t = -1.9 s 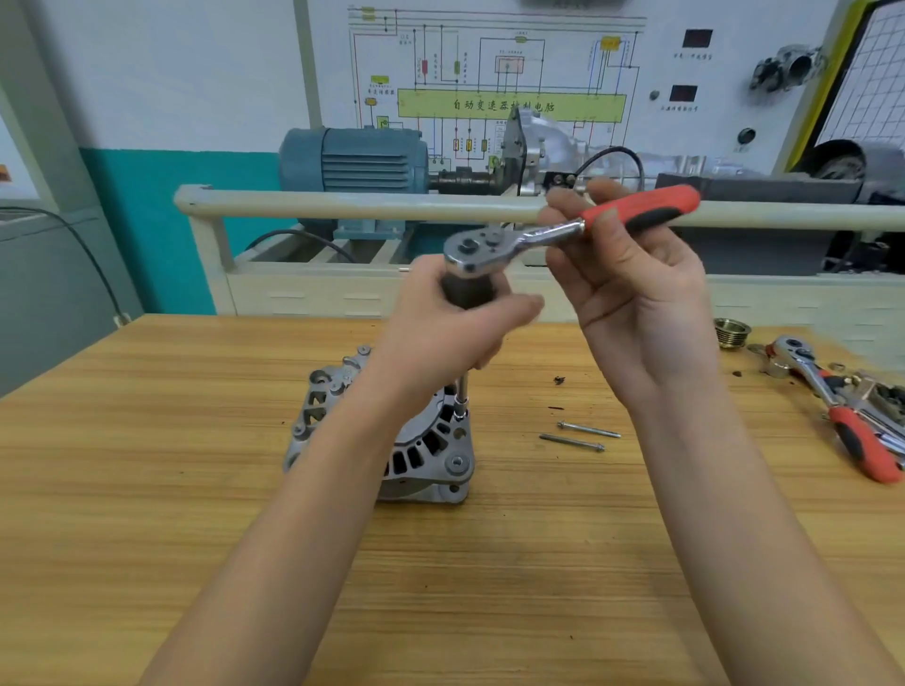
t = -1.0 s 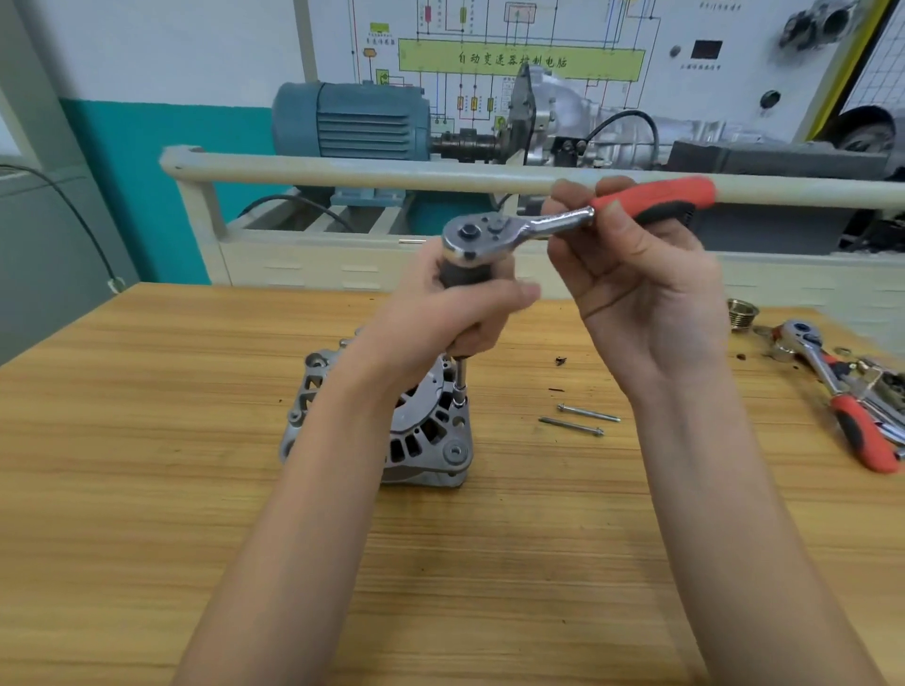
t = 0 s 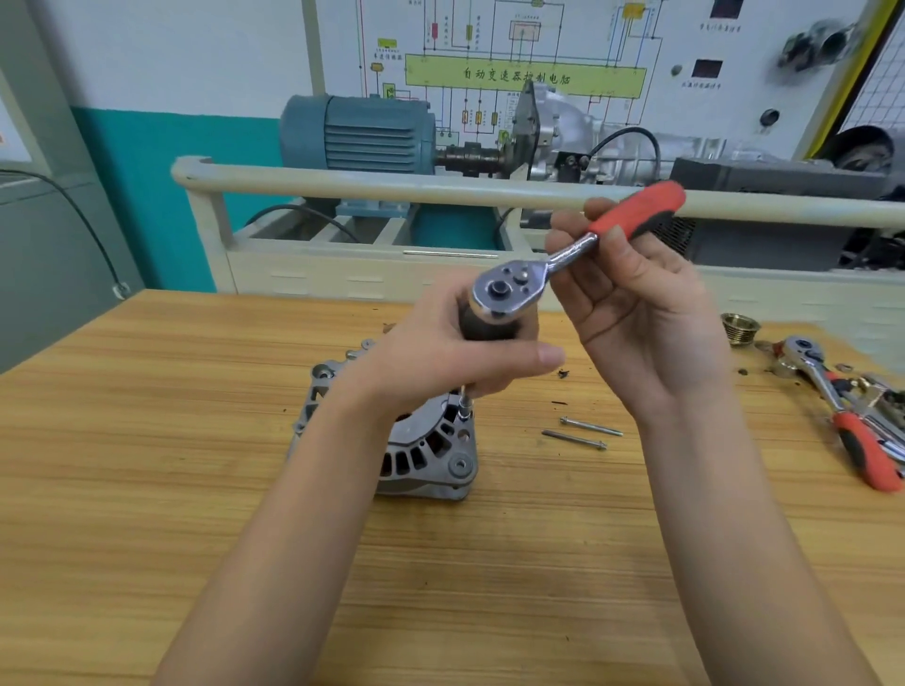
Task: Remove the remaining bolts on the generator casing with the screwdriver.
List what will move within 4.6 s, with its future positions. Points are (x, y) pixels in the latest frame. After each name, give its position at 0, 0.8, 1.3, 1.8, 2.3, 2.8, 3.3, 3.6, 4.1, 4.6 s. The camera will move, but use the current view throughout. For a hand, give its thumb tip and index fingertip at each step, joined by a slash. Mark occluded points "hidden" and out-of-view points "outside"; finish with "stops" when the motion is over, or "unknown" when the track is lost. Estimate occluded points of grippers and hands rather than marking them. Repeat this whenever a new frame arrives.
red-handled ratchet with socket screwdriver: (540, 272) (525, 245) (544, 267) (544, 271) (520, 247) (513, 244) (536, 247) (542, 264) (529, 245) (522, 242)
left hand: (561, 352)/(517, 359) (530, 285)/(498, 314) (563, 336)/(512, 350) (561, 347)/(518, 357) (534, 295)/(493, 316) (521, 282)/(492, 312) (542, 298)/(507, 318) (564, 353)/(514, 359) (546, 311)/(503, 325) (531, 291)/(495, 316)
right hand: (595, 242)/(583, 216) (595, 248)/(599, 220) (643, 217)/(611, 195) (613, 227)/(583, 201) (605, 230)/(588, 195) (604, 248)/(594, 217) (616, 226)/(587, 212) (607, 228)/(573, 213) (609, 226)/(569, 212) (605, 236)/(574, 213)

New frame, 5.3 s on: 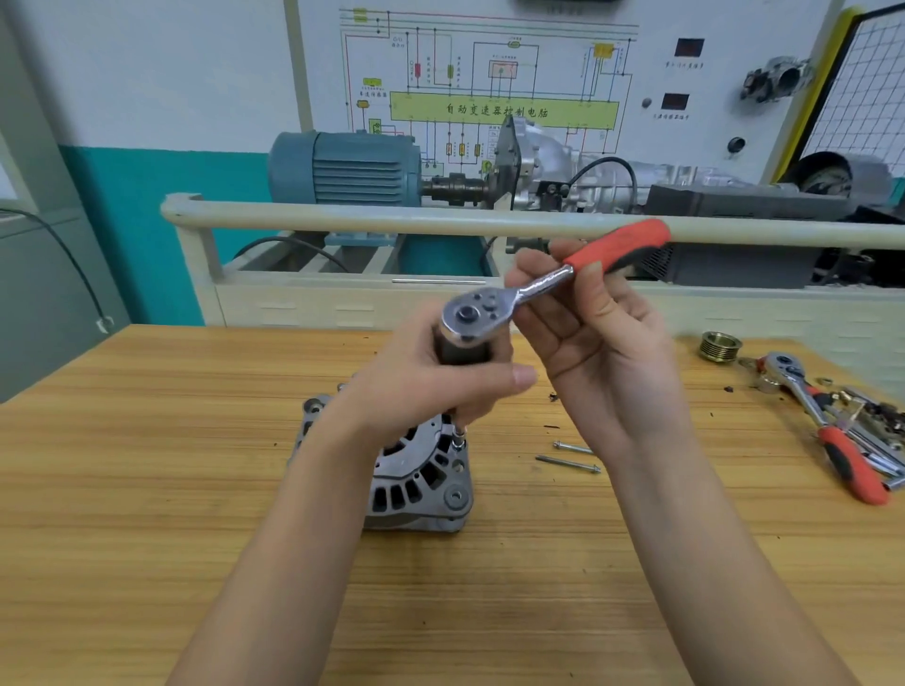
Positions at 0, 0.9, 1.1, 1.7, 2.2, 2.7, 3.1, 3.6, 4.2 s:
red-handled ratchet with socket screwdriver: (512, 298) (493, 277) (516, 291) (513, 288) (532, 289) (519, 288) (505, 277) (512, 278) (515, 282)
left hand: (535, 374)/(496, 387) (497, 315)/(477, 336) (535, 374)/(495, 385) (533, 353)/(493, 368) (547, 368)/(502, 377) (539, 375)/(490, 376) (520, 324)/(491, 346) (525, 313)/(502, 344) (525, 334)/(486, 356)
right hand: (575, 271)/(542, 253) (562, 284)/(542, 256) (581, 267)/(544, 247) (579, 272)/(547, 255) (585, 269)/(551, 251) (591, 271)/(562, 254) (567, 295)/(548, 266) (580, 291)/(573, 265) (578, 285)/(563, 264)

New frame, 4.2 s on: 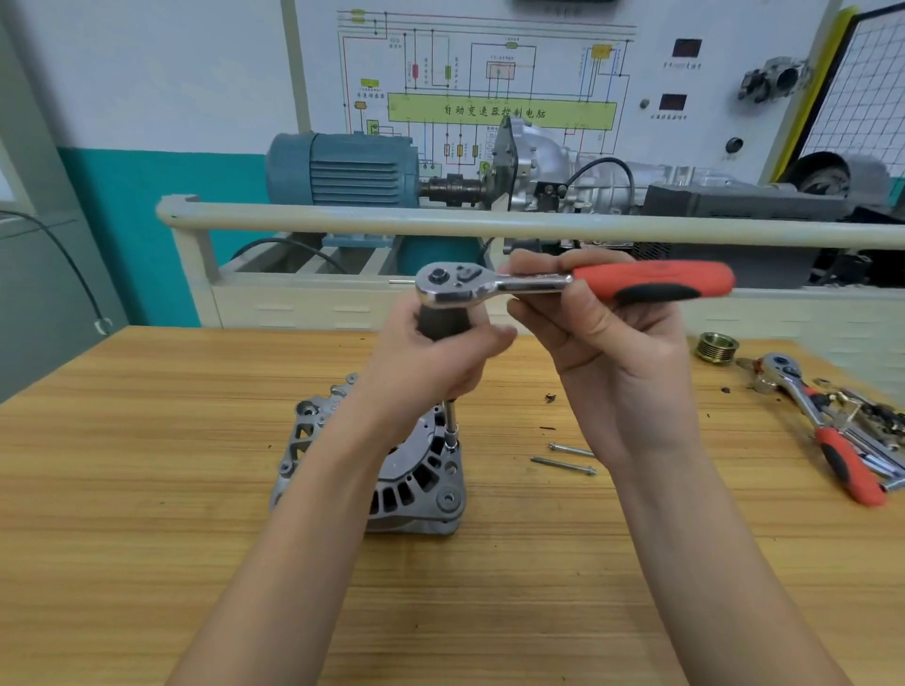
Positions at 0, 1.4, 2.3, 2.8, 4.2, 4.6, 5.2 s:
red-handled ratchet with socket screwdriver: (503, 284) (518, 302) (500, 290) (497, 286) (521, 296) (501, 292) (509, 289)
left hand: (516, 336)/(475, 358) (536, 376)/(492, 388) (509, 326)/(474, 349) (500, 313)/(478, 337) (535, 382)/(492, 386) (502, 328)/(473, 348) (512, 332)/(482, 353)
right hand: (565, 287)/(550, 266) (576, 276)/(550, 264) (557, 304)/(544, 273) (548, 309)/(544, 275) (576, 276)/(555, 256) (546, 312)/(542, 280) (562, 300)/(558, 269)

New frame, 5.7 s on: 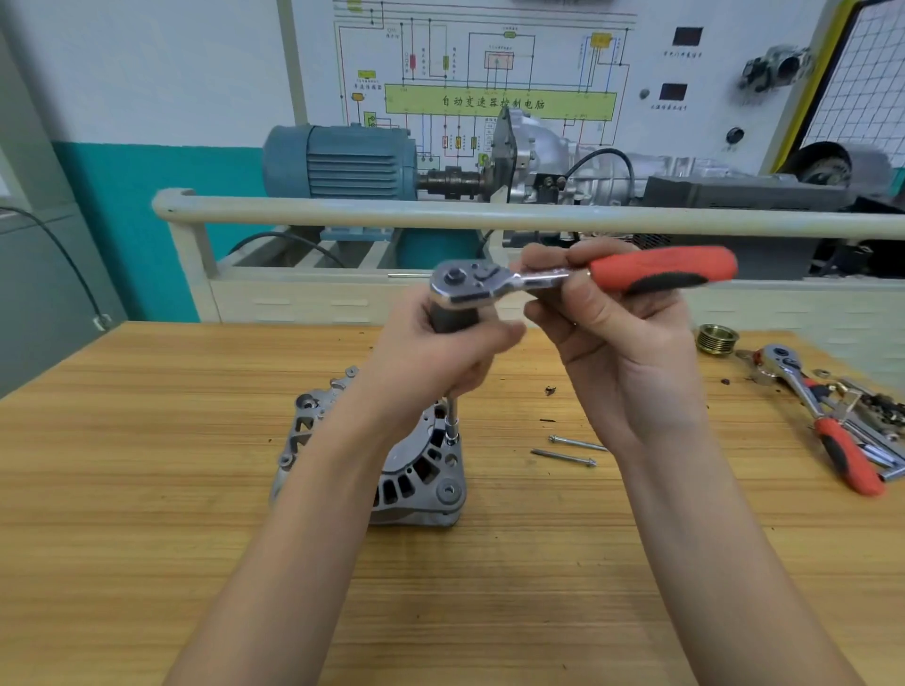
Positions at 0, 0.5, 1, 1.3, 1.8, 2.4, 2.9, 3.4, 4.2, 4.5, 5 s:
left hand: (518, 332)/(488, 355) (541, 367)/(494, 378) (544, 368)/(508, 381) (512, 317)/(478, 341) (518, 328)/(489, 348) (520, 331)/(489, 349) (547, 365)/(496, 373) (543, 375)/(498, 382) (527, 347)/(494, 360) (534, 363)/(493, 372) (527, 343)/(497, 350)
right hand: (572, 281)/(564, 256) (579, 266)/(559, 249) (576, 266)/(553, 248) (567, 279)/(562, 253) (572, 276)/(560, 251) (570, 277)/(559, 254) (570, 262)/(550, 249) (571, 267)/(544, 247) (566, 286)/(558, 264) (571, 277)/(559, 257) (555, 292)/(551, 268)

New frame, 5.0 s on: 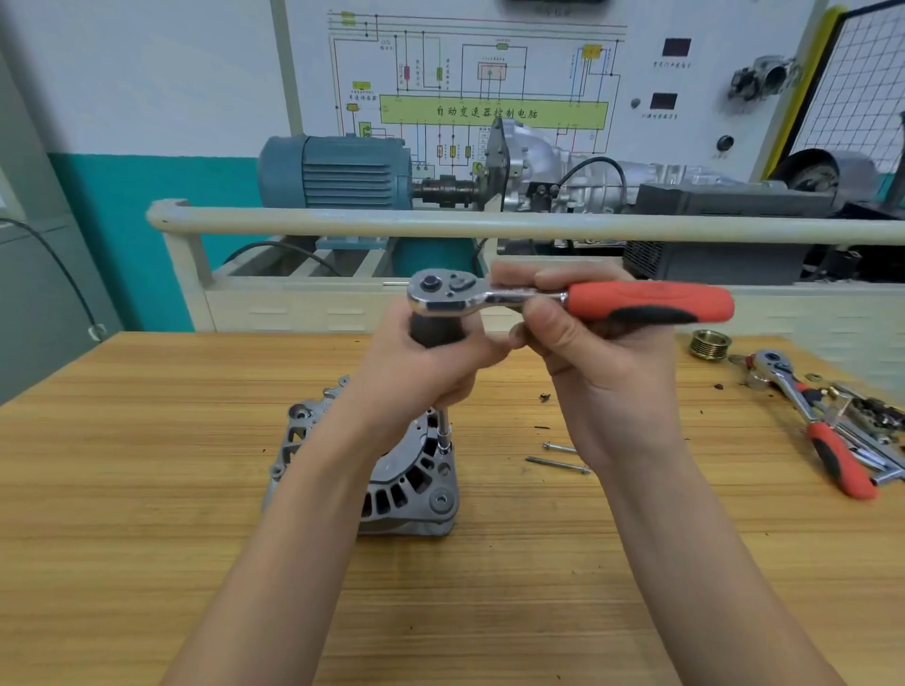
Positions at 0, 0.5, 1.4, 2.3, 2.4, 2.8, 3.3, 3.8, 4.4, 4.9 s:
red-handled ratchet with socket screwdriver: (495, 296) (494, 293) (510, 309) (492, 292) (497, 296) (504, 296) (511, 304) (519, 304) (495, 283) (395, 249)
left hand: (515, 352)/(485, 359) (496, 328)/(468, 353) (526, 396)/(486, 406) (499, 327)/(473, 346) (515, 352)/(476, 365) (515, 350)/(473, 368) (532, 384)/(480, 390) (531, 388)/(481, 397) (494, 305)/(486, 326) (406, 278)/(373, 307)
right hand: (538, 304)/(535, 280) (531, 308)/(537, 284) (547, 288)/(527, 265) (525, 305)/(532, 286) (532, 301)/(534, 276) (554, 286)/(550, 256) (558, 277)/(544, 254) (564, 275)/(542, 254) (543, 290)/(542, 259) (436, 450)/(440, 436)

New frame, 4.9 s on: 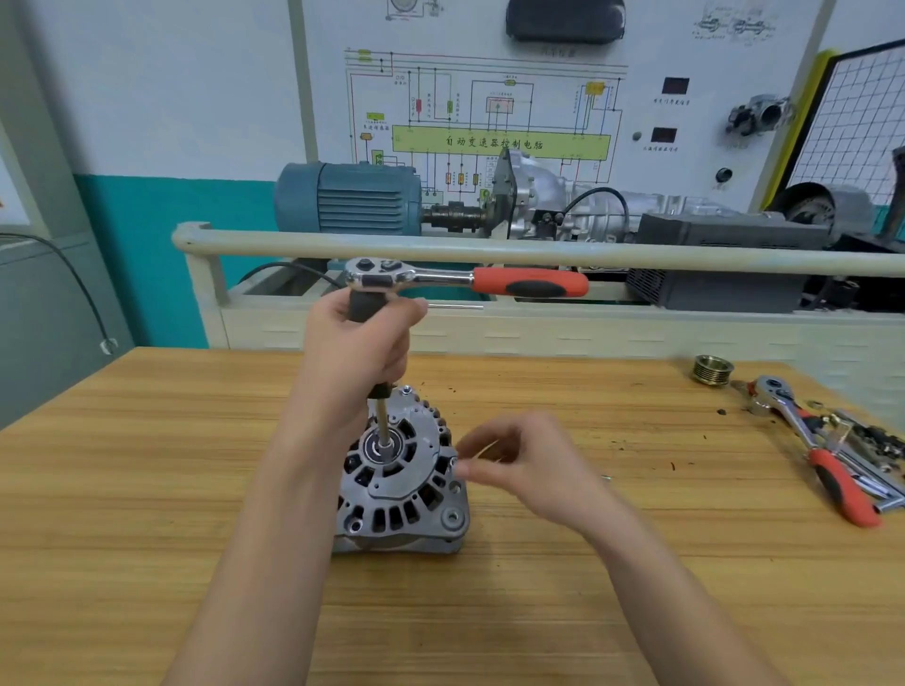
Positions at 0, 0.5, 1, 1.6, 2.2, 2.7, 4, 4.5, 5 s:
red-handled ratchet with socket screwdriver: (419, 279) (406, 282) (385, 275) (402, 281) (400, 284) (366, 275) (319, 237) (388, 259) (432, 274)
gray metal generator: (385, 470) (385, 470) (385, 470) (385, 470) (385, 470) (378, 474) (389, 520) (394, 534) (394, 534)
long steel bolt: (455, 468) (451, 472) (449, 462) (531, 462) (520, 484) hidden hidden (501, 487) (501, 487)
left hand: (426, 305)/(398, 332) (408, 307)/(372, 331) (391, 301)/(351, 327) (406, 309)/(367, 335) (406, 308)/(368, 337) (375, 301)/(336, 326) (351, 258)/(331, 295) (402, 277)/(381, 314) (433, 293)/(394, 338)
right hand: (449, 468)/(452, 454) (445, 458)/(445, 453) (454, 439)/(455, 433) (548, 452)/(551, 446) (548, 498)/(539, 487) (390, 421)/(395, 376) (400, 478)/(406, 402) (460, 347)/(471, 293) (547, 271)/(525, 232)

